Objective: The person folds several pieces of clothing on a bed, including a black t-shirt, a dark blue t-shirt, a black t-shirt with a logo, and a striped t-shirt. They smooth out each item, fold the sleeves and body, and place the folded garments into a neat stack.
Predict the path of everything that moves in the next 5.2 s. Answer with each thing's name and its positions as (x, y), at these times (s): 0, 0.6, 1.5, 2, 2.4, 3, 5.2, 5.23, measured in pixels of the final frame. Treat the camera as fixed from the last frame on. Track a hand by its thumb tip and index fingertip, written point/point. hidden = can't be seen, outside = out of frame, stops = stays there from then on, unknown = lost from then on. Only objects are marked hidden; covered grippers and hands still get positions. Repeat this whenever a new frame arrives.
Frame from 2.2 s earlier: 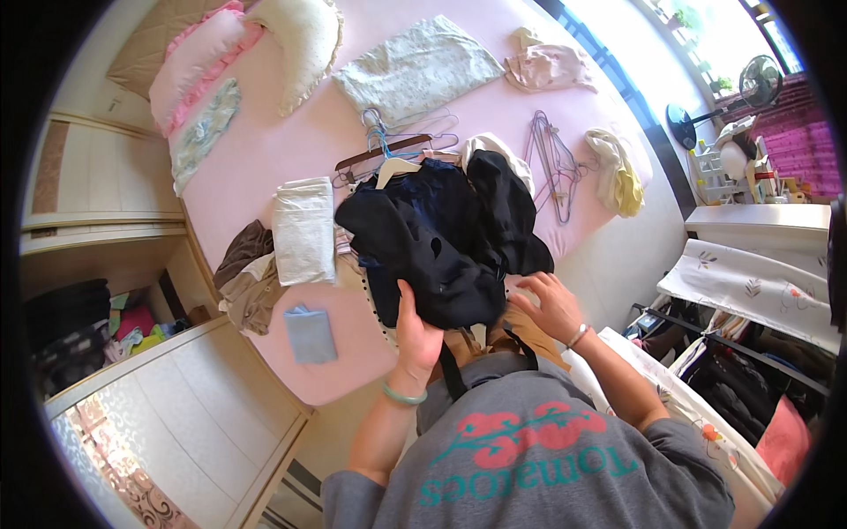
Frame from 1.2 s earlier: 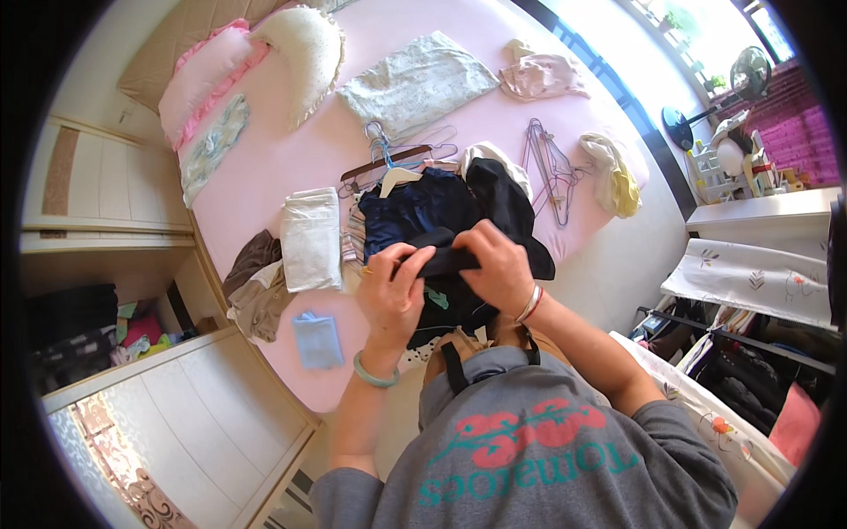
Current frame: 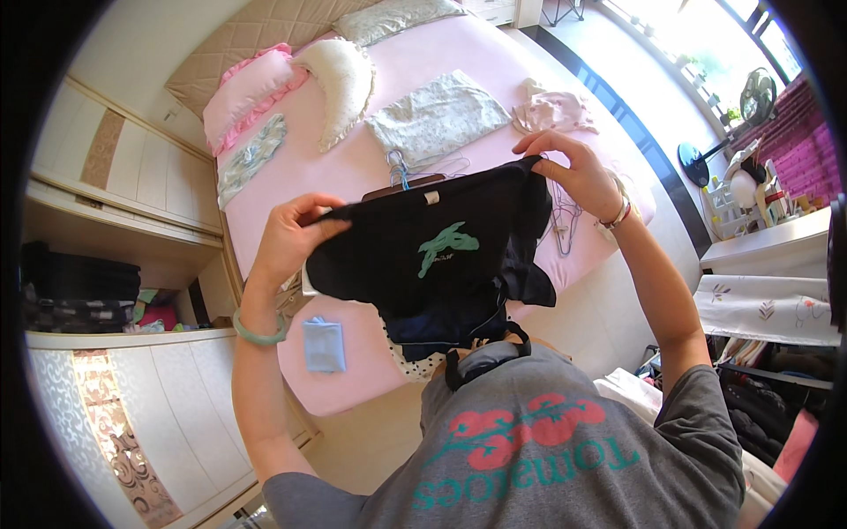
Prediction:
black t-shirt with teal logo: (434, 249) (444, 171) (421, 156) (438, 173) (415, 226) (431, 290) (448, 277) (452, 277)
left hand: (345, 226)/(342, 210) (393, 283)/(400, 272) (301, 142)/(300, 131) (312, 127)/(316, 132) (302, 175)/(308, 164) (420, 244)/(427, 224) (361, 268)/(348, 264) (360, 269)/(347, 265)
right hand: (532, 166)/(530, 156) (526, 234)/(519, 232) (515, 100)/(516, 96) (523, 92)/(528, 86) (515, 308)/(498, 297) (437, 251)/(434, 204) (515, 281)/(498, 268) (520, 281)/(502, 265)

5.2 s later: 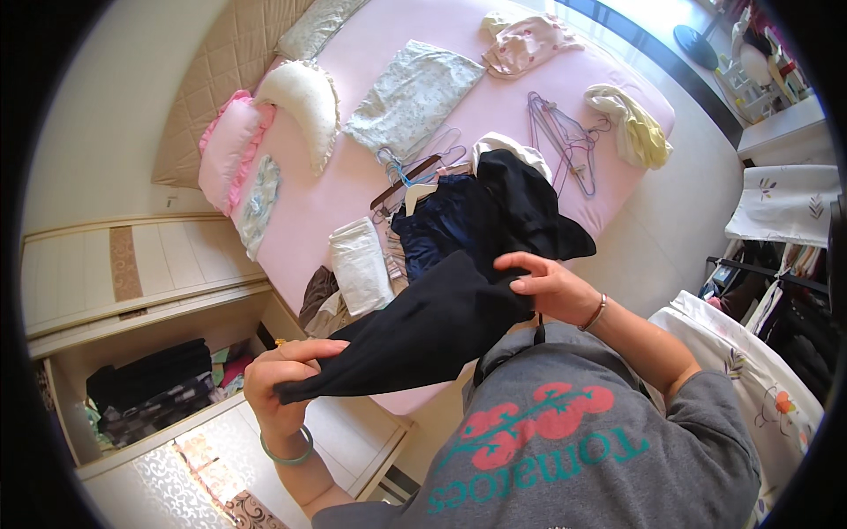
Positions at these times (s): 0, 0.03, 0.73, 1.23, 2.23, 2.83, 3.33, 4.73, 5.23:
black t-shirt with teal logo: (423, 328) (426, 327) (411, 331) (413, 343) (428, 277) (357, 208) (362, 172) (484, 241) (482, 239)
left hand: (318, 379)/(313, 370) (318, 379)/(313, 371) (315, 407)/(314, 403) (318, 428)/(313, 424) (330, 323)/(316, 315) (293, 245)/(282, 240) (308, 241)/(304, 232) (529, 274)/(523, 254) (531, 269)/(524, 252)
right hand: (515, 286)/(496, 272) (519, 286)/(499, 269) (501, 296)/(497, 295) (488, 266)/(483, 259) (556, 165)/(552, 154) (457, 102)/(455, 97) (466, 99)/(458, 94) (578, 269)/(579, 256) (545, 246)/(556, 242)

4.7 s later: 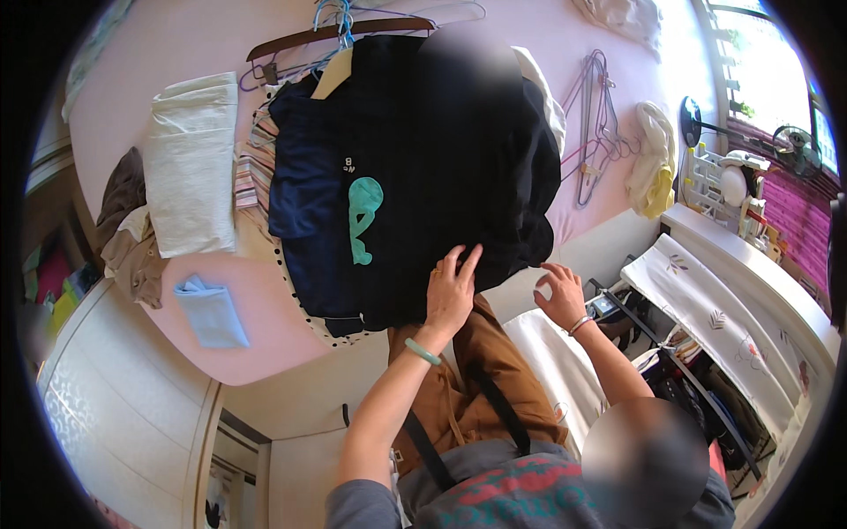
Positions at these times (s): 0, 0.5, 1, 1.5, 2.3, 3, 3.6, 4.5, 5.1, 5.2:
black t-shirt with teal logo: (417, 192) (416, 188) (414, 182) (410, 185) (412, 183) (415, 169) (418, 188) (415, 204) (414, 221) (412, 205)
left hand: (471, 273)/(479, 246) (480, 270)/(485, 245) (481, 270)/(486, 252) (448, 244)/(463, 240) (357, 274)/(396, 261) (368, 234)/(357, 234) (368, 221)/(343, 196) (382, 285)/(391, 241) (382, 224)/(400, 227) (343, 207)/(375, 217)
right hand: (533, 290)/(540, 274) (510, 247)/(521, 244) (506, 240)/(518, 227) (472, 276)/(483, 240) (467, 260)/(426, 254) (465, 201)/(471, 207) (436, 239)/(422, 207) (467, 263)/(443, 222) (487, 245)/(467, 234) (479, 204)/(466, 196)

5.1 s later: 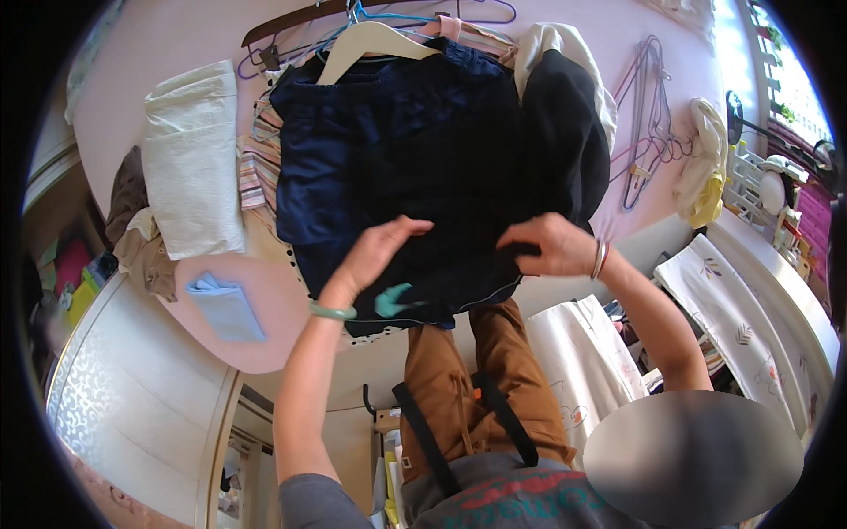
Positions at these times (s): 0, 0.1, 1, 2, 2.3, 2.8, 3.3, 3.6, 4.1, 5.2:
black t-shirt with teal logo: (443, 225) (442, 206) (438, 192) (439, 203) (438, 199) (437, 189) (335, 300) (289, 313) (299, 300) (282, 310)
navy blue shorts: (371, 126) (371, 126) (371, 126) (371, 126) (371, 126) (371, 126) (371, 126) (371, 126) (371, 126) (379, 152)
left hand: (406, 228)/(427, 228) (362, 205)/(400, 215) (377, 214)/(386, 229) (369, 234)/(374, 234) (357, 190)/(372, 204) (381, 206)/(391, 214) (317, 330)/(314, 322) (301, 347)/(301, 342) (305, 318)/(276, 318) (325, 104)/(296, 101)
right hand: (524, 258)/(503, 242) (519, 213)/(504, 199) (478, 221)/(490, 224) (517, 210)/(527, 206) (473, 156)/(489, 154) (474, 168)/(515, 143) (348, 286)/(356, 235) (284, 302)/(272, 269) (306, 313)/(275, 295) (409, 78)/(418, 49)

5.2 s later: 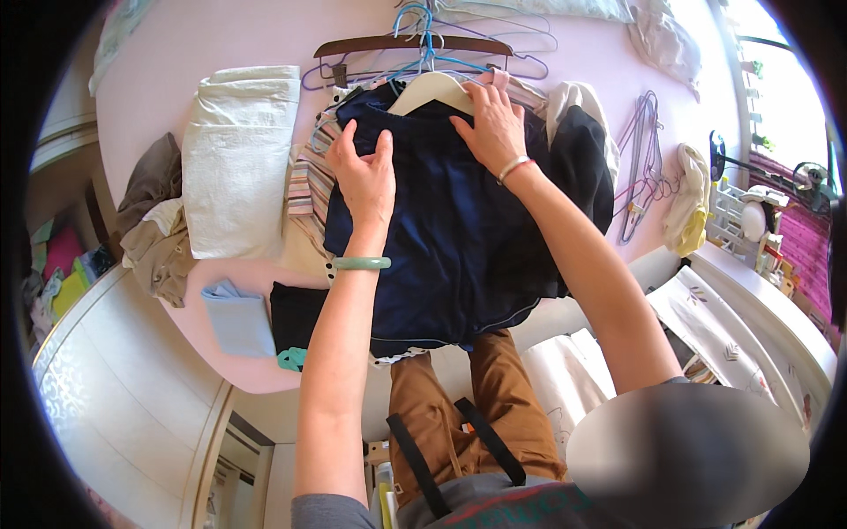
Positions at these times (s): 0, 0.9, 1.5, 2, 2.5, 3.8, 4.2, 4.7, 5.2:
navy blue shorts: (434, 179) (467, 241) (463, 233) (475, 254) (552, 351) (544, 329) (552, 278) (525, 360) (571, 400)
cream wide hanger: (431, 87) (540, 212) (651, 179) (643, 188) stops
left hand: (387, 129)/(353, 122) (417, 152)/(411, 171) (460, 182)/(462, 190) (488, 236)/(480, 228) (648, 474)/(648, 456) (473, 329)/(453, 298) (408, 436)/(425, 376) (619, 526)/(634, 504) outside
right hand: (456, 118)/(467, 93) (557, 239)/(559, 224) (638, 181)/(629, 178) (621, 211)/(606, 208) (542, 338)/(523, 324) (673, 516)/outside (728, 364)/(729, 339) (554, 487)/(527, 483) (551, 395)/(511, 388)

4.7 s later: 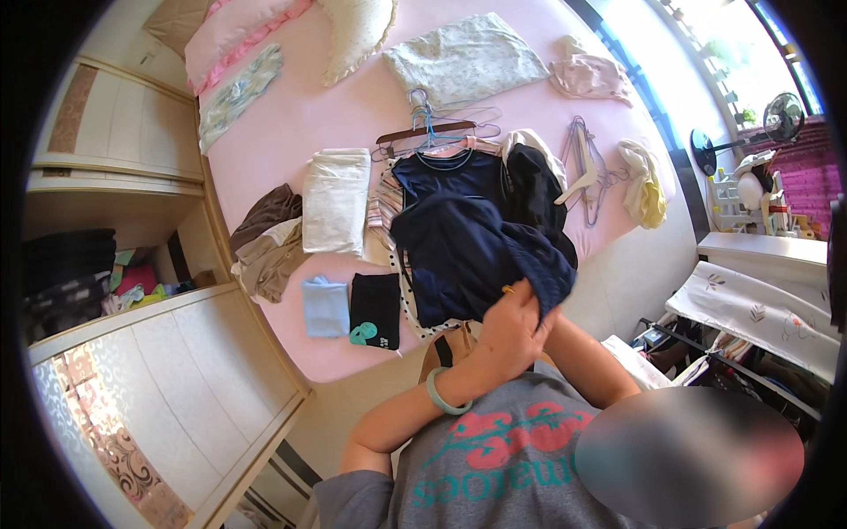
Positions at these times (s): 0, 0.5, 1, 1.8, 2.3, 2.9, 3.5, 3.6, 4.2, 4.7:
navy blue shorts: (487, 251) (531, 285) (467, 249) (458, 246) (526, 227) (493, 136) (473, 204) (470, 215) (448, 191) (454, 209)
left hand: (557, 313)/(555, 286) (573, 391)/(590, 361) (353, 229)/(369, 227) (417, 201)/(466, 204) (455, 257)/(436, 223) (372, 132)/(364, 98) (370, 177)/(333, 158) (371, 181)/(345, 147) (345, 173)/(334, 146) (321, 179)/(299, 172)
right hand: (483, 260)/(468, 258) (483, 236)/(465, 238) (583, 255)/(575, 247) (448, 280)/(451, 186) (572, 181)/(566, 155) (597, 105)/(596, 73) (568, 165)/(580, 100) (570, 158)/(581, 122) (579, 152)/(576, 127) (593, 138)/(610, 100)

